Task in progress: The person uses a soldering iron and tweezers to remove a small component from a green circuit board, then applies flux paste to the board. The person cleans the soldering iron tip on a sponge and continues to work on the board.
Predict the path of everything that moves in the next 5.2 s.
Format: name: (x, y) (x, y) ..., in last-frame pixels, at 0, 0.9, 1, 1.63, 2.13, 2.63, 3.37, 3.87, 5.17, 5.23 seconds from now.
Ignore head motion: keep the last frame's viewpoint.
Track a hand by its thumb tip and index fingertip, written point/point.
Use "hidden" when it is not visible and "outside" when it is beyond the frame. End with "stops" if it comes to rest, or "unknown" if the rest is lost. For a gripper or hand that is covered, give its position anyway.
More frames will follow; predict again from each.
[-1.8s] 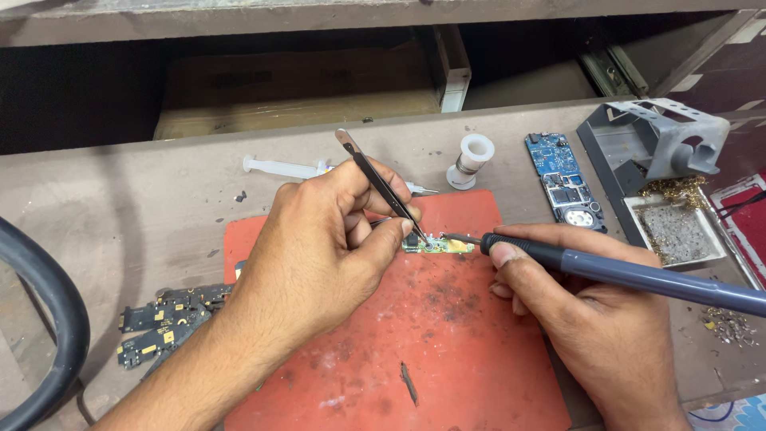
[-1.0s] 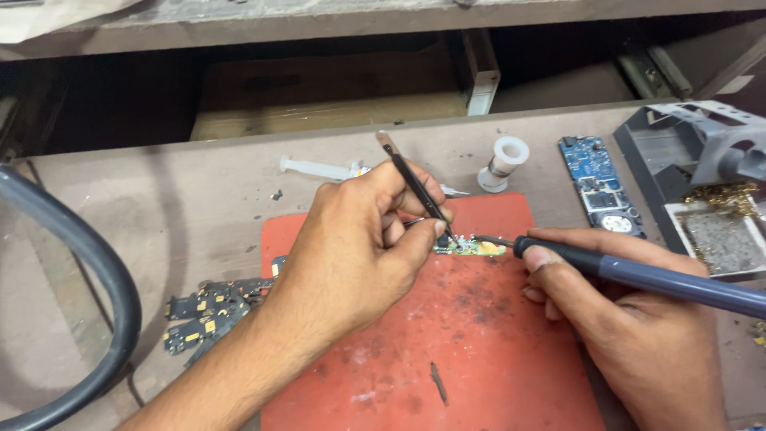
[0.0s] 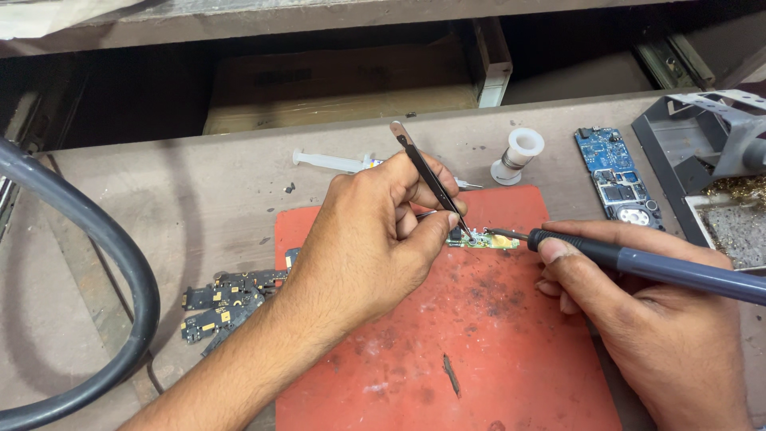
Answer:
right hand: (556, 246)/(549, 231) (553, 246)/(545, 233) (553, 249)/(545, 234) (550, 248)/(542, 230) (541, 248)/(534, 230) stops

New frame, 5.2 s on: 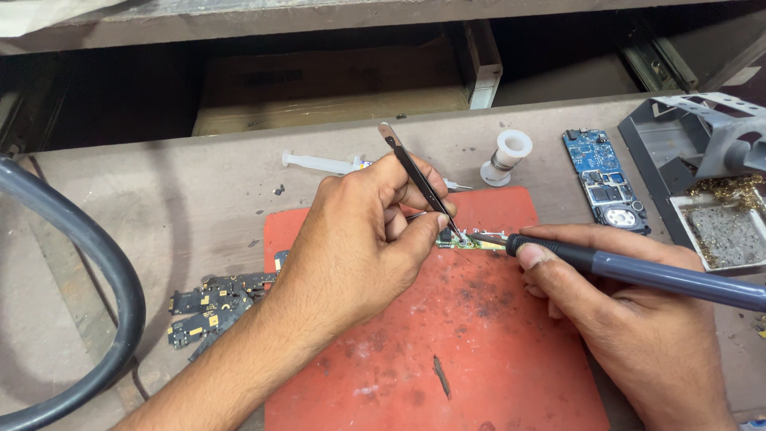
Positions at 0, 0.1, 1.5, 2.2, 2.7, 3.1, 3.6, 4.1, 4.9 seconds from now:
blue-grey soldering iron: (624, 268) (624, 268) (623, 267) (631, 266) (633, 268) (633, 270) (634, 265) (641, 267) (641, 264)

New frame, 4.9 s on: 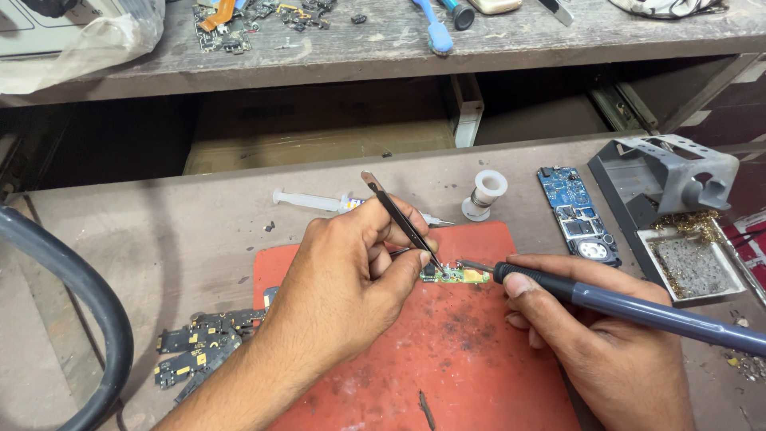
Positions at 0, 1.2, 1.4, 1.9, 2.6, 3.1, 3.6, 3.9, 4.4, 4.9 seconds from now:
dark metal tweezers: (402, 221) (398, 223) (397, 223) (398, 222) (398, 223) (398, 223) (398, 224) (400, 223) (401, 194) (414, 243)
left hand: (415, 257)/(419, 244) (413, 260)/(417, 242) (413, 260)/(416, 242) (414, 259)/(416, 242) (413, 259)/(416, 245) (413, 260)/(416, 247) (413, 260)/(415, 247) (413, 259)/(417, 243) (414, 232)/(419, 212) (420, 249)/(425, 241)
right hand: (515, 282)/(513, 265) (517, 280)/(511, 270) (517, 279)/(512, 271) (518, 279)/(511, 269) (517, 281)/(511, 270) (517, 281)/(511, 271) (518, 281)/(512, 271) (518, 280)/(512, 268) (530, 279)/(522, 261) (530, 283)/(520, 265)

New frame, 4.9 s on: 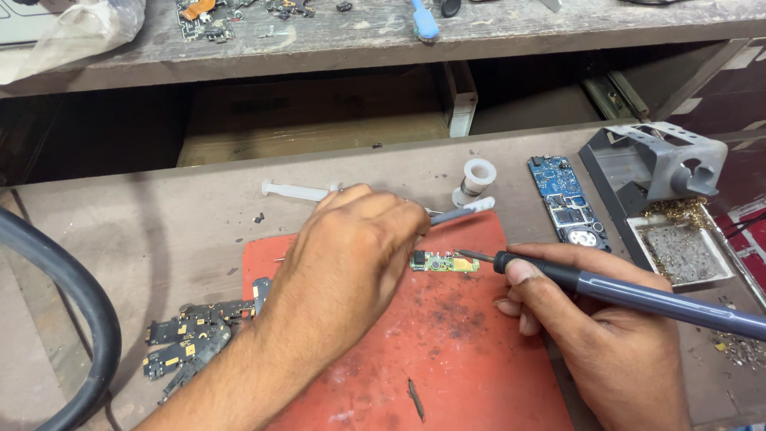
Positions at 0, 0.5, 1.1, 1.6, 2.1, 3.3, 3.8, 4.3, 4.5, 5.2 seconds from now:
blue-grey soldering iron: (614, 292) (617, 292) (621, 290) (632, 289) (622, 329) (639, 307) (640, 292) (671, 261) (668, 235) (649, 189)
dark metal tweezers: (401, 230) (458, 219) stops
small green circuit board: (445, 262) (446, 264) (443, 260) (453, 268) (468, 274) (446, 259) (448, 252) stops
left hand: (410, 237)/(415, 229) (427, 280)/(437, 252) (420, 275)/(432, 250) (422, 270)/(431, 256) (440, 283)/(441, 267) (426, 271)/(424, 255) (405, 235)/(415, 205) (416, 237)/(432, 202) (432, 222)/(444, 183) (457, 187)/(481, 157)
right hand: (521, 270)/(511, 252) (523, 271)/(514, 253) (530, 266)/(521, 249) (553, 257)/(540, 233) (500, 294)/(504, 237) (567, 250)/(558, 214) (565, 259)/(551, 234) (629, 222)/(596, 215) (602, 222)/(587, 196) (566, 178)/(557, 180)

